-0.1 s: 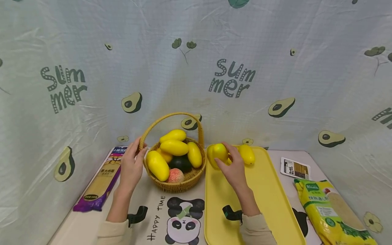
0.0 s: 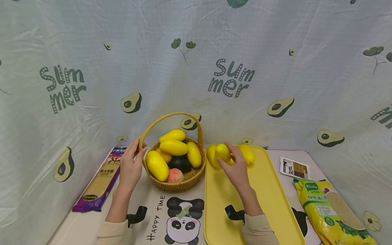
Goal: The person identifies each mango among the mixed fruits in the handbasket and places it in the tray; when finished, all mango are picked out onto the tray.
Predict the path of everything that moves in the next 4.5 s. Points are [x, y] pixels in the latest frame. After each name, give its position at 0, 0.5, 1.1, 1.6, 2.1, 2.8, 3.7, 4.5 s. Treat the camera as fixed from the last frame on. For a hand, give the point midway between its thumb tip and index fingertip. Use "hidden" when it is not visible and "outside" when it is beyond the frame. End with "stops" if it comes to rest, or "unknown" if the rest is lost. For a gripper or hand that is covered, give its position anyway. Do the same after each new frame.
yellow mango: [223, 154] [243, 152] [262, 154] [266, 157] [266, 157] [262, 155] [260, 155] hidden
right hand: [218, 151] [239, 149] [258, 150] [263, 155] [264, 155] [262, 150] [260, 151] [247, 149]

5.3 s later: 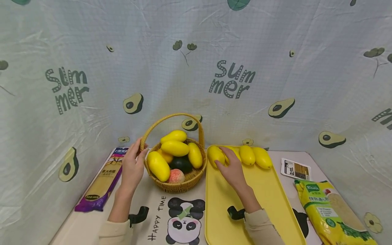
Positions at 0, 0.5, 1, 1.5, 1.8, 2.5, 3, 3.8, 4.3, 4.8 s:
yellow mango: [159, 166] [159, 166] [159, 166] [159, 166] [157, 165] [159, 163] [163, 163] [182, 161] [198, 161] [210, 164]
right hand: [214, 154] [194, 160] [174, 165] [161, 166] [155, 164] [156, 161] [160, 161] [179, 159] [194, 160] [207, 163]

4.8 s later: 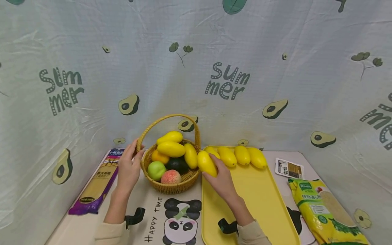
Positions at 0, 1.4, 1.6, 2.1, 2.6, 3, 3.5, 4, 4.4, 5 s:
yellow mango: [207, 164] [214, 178] [214, 178] [213, 179] stops
right hand: [204, 163] [211, 175] [212, 174] [211, 175] [206, 172] [199, 167] [188, 158] [180, 153] [174, 150] [172, 148]

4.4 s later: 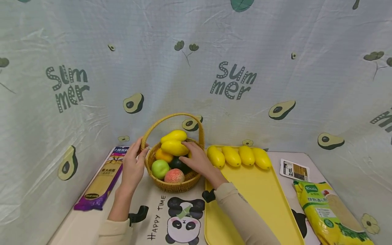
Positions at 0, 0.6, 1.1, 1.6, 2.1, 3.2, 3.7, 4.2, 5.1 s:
yellow mango: [175, 148] [174, 147] [173, 147] [173, 148] [178, 151] [195, 155] [207, 160] [220, 166] [235, 178]
right hand: [178, 149] [176, 147] [177, 147] [174, 148] [177, 149] [193, 155] [205, 160] [218, 166] [233, 178]

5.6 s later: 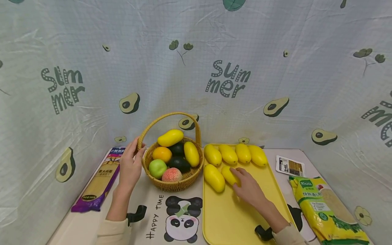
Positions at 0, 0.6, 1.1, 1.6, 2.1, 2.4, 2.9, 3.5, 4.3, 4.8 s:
yellow mango: [192, 154] [192, 154] [192, 154] [192, 154] [192, 154] [192, 154] [192, 154] [187, 150] [185, 150] [183, 150]
right hand: [229, 176] [225, 177] [224, 176] [217, 168] [203, 160] [199, 158] [189, 155] [185, 152] [182, 148] [180, 149]

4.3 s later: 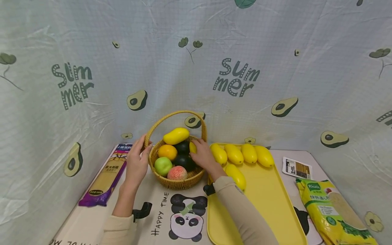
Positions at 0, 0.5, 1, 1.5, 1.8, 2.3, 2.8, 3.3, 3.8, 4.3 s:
yellow mango: [193, 149] [192, 149] [191, 149] [193, 147] [195, 146] [198, 145] [208, 147] [222, 149] [237, 153] [247, 160]
right hand: [188, 146] [186, 147] [187, 148] [188, 146] [190, 144] [193, 143] [202, 144] [216, 146] [231, 148] [241, 152]

